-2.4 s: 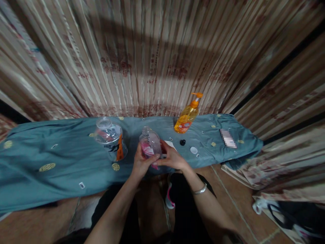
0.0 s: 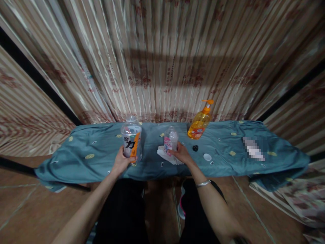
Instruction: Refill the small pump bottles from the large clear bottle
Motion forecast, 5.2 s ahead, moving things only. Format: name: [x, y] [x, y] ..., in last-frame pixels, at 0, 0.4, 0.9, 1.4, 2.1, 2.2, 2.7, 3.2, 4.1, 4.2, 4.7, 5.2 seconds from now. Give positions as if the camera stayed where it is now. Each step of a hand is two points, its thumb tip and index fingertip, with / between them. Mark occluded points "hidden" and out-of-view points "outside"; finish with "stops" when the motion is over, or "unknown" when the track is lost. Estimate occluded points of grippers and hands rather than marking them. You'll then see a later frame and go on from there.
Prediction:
large clear bottle with orange label: [132, 140] [126, 150] [122, 155] [121, 167] [139, 172] [141, 174] [145, 164] [140, 137] [133, 143] [133, 144] [134, 144] [131, 146]
left hand: [133, 148]/[130, 145] [132, 172]/[129, 160] [116, 180]/[121, 165] [106, 190]/[109, 177] [121, 191]/[124, 187] [124, 193]/[127, 187] [117, 187]/[128, 173] [123, 148]/[127, 142] [114, 149]/[117, 145] [115, 149]/[117, 146] [117, 150]/[118, 148] [119, 153]/[114, 145]
right hand: [167, 150]/[170, 145] [167, 151]/[171, 146] [167, 151]/[171, 146] [168, 153]/[171, 148] [178, 144]/[186, 131] [173, 150]/[176, 134] [151, 160]/[156, 136] [174, 140]/[192, 122] [167, 153]/[172, 140] [166, 153]/[171, 140] [168, 151]/[173, 138] [168, 150]/[174, 138]

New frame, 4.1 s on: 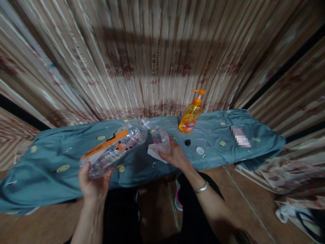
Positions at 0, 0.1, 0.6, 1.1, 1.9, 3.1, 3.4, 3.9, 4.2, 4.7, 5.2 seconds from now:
large clear bottle with orange label: [116, 148] [116, 149] [116, 149] [112, 153] hidden [118, 150] [118, 148] [119, 149] [118, 150] [117, 153] [115, 156]
left hand: [90, 159]/[95, 153] [91, 160]/[95, 154] [93, 161]/[97, 156] [95, 167]/[90, 154] unknown

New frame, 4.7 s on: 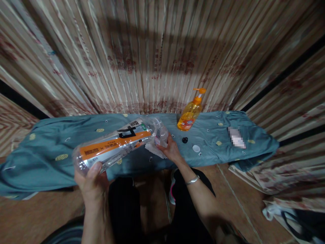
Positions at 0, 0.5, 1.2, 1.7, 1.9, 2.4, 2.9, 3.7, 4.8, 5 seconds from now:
left hand: [105, 159]/[89, 148] [106, 161]/[89, 145] [108, 162]/[89, 149] [109, 162]/[89, 149] [108, 163]/[89, 152] [107, 165]/[89, 155] [108, 164]/[87, 151] [109, 165]/[84, 151] [109, 166]/[88, 152] [109, 166]/[89, 151]

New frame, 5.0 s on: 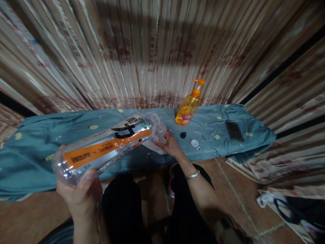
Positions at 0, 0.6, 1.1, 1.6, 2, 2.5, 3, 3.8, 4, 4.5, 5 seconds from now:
left hand: [101, 166]/[77, 150] [102, 166]/[76, 153] [103, 165]/[77, 149] [104, 161]/[85, 153] [101, 161]/[85, 148] [103, 161]/[84, 153] [102, 161]/[81, 152] [103, 162]/[83, 153] [103, 161]/[85, 151] [103, 160]/[86, 145] [101, 162]/[78, 146]

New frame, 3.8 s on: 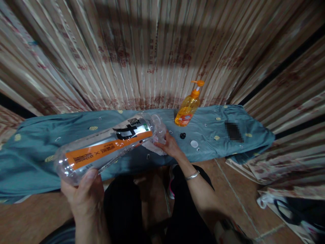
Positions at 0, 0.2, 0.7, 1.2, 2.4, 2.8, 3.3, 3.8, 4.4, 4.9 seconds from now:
large clear bottle with orange label: [106, 147] [105, 148] [107, 147] [110, 147] [114, 144] [115, 143] [114, 144] [111, 147] [110, 148] [109, 150]
left hand: [104, 163]/[83, 154] [103, 162]/[85, 152] [103, 160]/[86, 146] [101, 163]/[78, 147] [110, 163]/[78, 145] [110, 163]/[78, 145] [110, 163]/[76, 147] [107, 165]/[77, 150] [109, 165]/[82, 153] [108, 165]/[88, 152]

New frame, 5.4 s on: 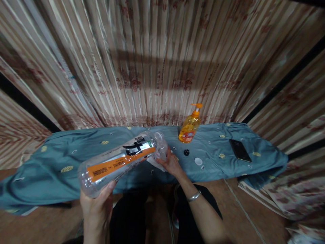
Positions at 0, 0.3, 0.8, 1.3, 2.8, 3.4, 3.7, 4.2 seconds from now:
left hand: [117, 175]/[102, 162] [116, 176]/[103, 163] [116, 176]/[104, 164] [116, 175]/[106, 165] [112, 176]/[102, 164] [112, 177]/[100, 165] [112, 178]/[97, 164] [113, 178]/[99, 169]

